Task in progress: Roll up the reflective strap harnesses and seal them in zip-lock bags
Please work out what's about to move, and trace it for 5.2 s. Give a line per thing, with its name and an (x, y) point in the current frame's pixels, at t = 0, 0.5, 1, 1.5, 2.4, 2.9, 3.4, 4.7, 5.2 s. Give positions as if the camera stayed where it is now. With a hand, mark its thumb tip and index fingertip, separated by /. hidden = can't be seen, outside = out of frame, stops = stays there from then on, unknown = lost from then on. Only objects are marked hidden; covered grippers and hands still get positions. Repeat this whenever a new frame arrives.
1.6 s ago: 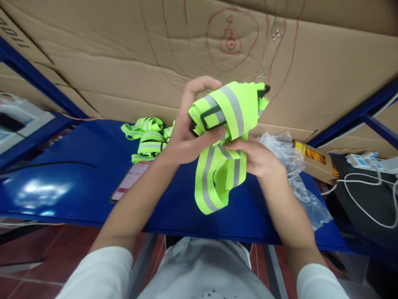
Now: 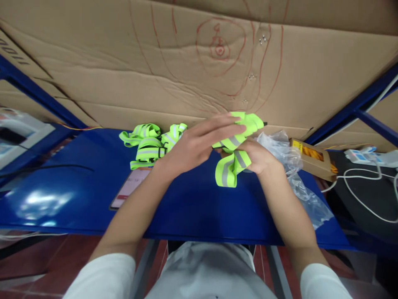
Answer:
neon green reflective strap harness: (238, 140) (235, 125) (224, 127) (224, 128) (213, 120) (218, 168) (224, 184) (219, 176) (217, 171)
clear zip-lock bag: (311, 202) (311, 202) (311, 202) (311, 202) (311, 202) (307, 200) (226, 148) (219, 152) (218, 146)
left hand: (217, 138)/(247, 128) (223, 144)/(243, 135) (227, 147)/(219, 98) (217, 134)/(223, 112) (224, 139)/(205, 110) (217, 178)/(210, 155) (219, 194)/(224, 174) (223, 179)/(217, 168) (217, 171)/(210, 163)

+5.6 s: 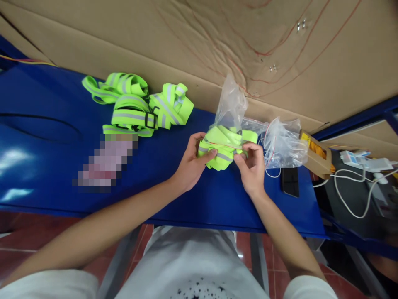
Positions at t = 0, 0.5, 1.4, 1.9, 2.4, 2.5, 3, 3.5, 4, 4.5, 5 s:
neon green reflective strap harness: (221, 147) (225, 159) (221, 155) (219, 148) (227, 146) (226, 142) (227, 145) (230, 142) (228, 144) (228, 141) (222, 159)
clear zip-lock bag: (230, 112) (226, 124) (205, 124) (208, 114) (217, 122) (213, 121) (209, 133) (211, 125) (216, 127) (210, 129) (201, 152)
left hand: (220, 151)/(207, 138) (222, 156)/(216, 148) (231, 163)/(228, 149) (239, 185)/(241, 157) (227, 160)/(222, 145) (225, 157)/(221, 142) (228, 155)/(229, 147) (218, 152)/(201, 139) (216, 157)/(215, 158) (220, 165)/(219, 167) (227, 171)/(229, 144)
right hand: (236, 156)/(238, 147) (233, 159)/(230, 156) (229, 161)/(233, 155) (239, 149)/(240, 152) (240, 150)/(244, 147) (233, 155)/(241, 143) (228, 156)/(241, 143) (233, 153)/(246, 142) (228, 156)/(244, 146) (231, 152)/(246, 144) (227, 168)/(232, 155)

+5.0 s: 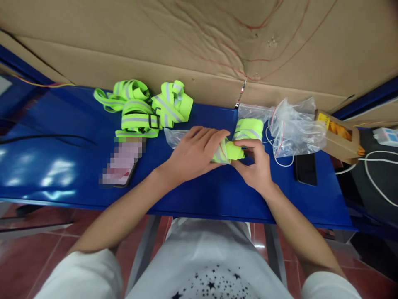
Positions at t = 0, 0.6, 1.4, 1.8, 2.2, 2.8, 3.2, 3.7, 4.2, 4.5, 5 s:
neon green reflective strap harness: (223, 150) (206, 157) (210, 192) (205, 186) (201, 178) (206, 172) (206, 171) (209, 176) (212, 179) (214, 183) (215, 188)
clear zip-lock bag: (196, 145) (206, 156) (219, 185) (214, 180) (205, 172) (206, 166) (206, 164) (208, 168) (211, 172) (213, 175) (215, 182)
left hand: (230, 162)/(228, 134) (235, 157)/(237, 135) (231, 166)/(225, 181) (227, 163)/(223, 167) (221, 155)/(217, 159) (212, 137)/(216, 148) (207, 134)/(212, 144) (210, 138)/(215, 147) (214, 141)/(218, 149) (218, 145)/(222, 154) (222, 150)/(224, 158)
right hand: (230, 159)/(232, 145) (235, 165)/(223, 162) (228, 172)/(223, 158) (248, 145)/(242, 144) (237, 159)/(230, 157) (236, 157)/(241, 157) (235, 156)/(238, 159) (234, 157)/(238, 160) (232, 159)/(235, 162) (231, 162)/(234, 163) (228, 161)/(231, 165)

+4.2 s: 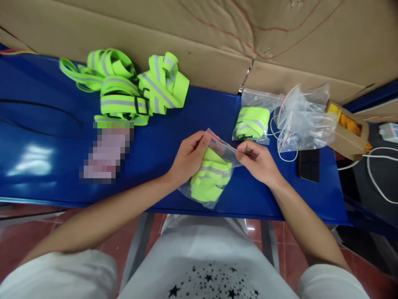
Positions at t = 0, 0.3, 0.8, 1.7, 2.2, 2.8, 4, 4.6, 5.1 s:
neon green reflective strap harness: (211, 176) (213, 181) (215, 187) (216, 195) (207, 113) (216, 116) stops
clear zip-lock bag: (211, 169) (213, 173) (214, 180) (217, 191) (207, 108) (216, 115) stops
neon green reflective strap harness: (163, 83) (163, 83) (163, 83) (163, 83) (163, 83) (168, 83) hidden (198, 160) (200, 164)
left hand: (214, 133)/(219, 142) (219, 137)/(223, 148) (224, 144)/(225, 152) (230, 157)/(226, 163) (186, 64)/(190, 75) (182, 110)/(167, 65) unknown
right hand: (234, 154)/(237, 157) (233, 157)/(235, 159) (230, 156)/(232, 160) (228, 161)/(230, 165) (235, 148)/(231, 146) (227, 164)/(218, 163) (242, 175)/(246, 154) (229, 206)/(230, 179) (228, 214)/(227, 192)

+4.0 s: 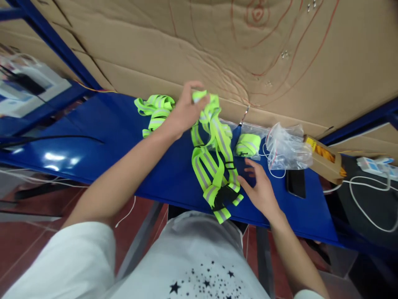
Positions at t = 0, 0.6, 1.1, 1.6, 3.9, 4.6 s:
neon green reflective strap harness: hidden (207, 164) (208, 167) (212, 184) (241, 175) (239, 174)
right hand: (238, 178)/(241, 164) (226, 206)/(228, 185) (225, 215)/(226, 195) (226, 235)/(230, 203) (366, 145)/(389, 111) (271, 146)/(266, 123)

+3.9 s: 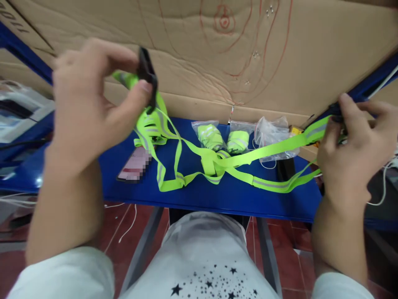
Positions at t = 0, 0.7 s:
left hand: (152, 90)/(136, 63) (231, 141)/(231, 130)
right hand: (333, 125)/(345, 93) (251, 137)/(243, 117)

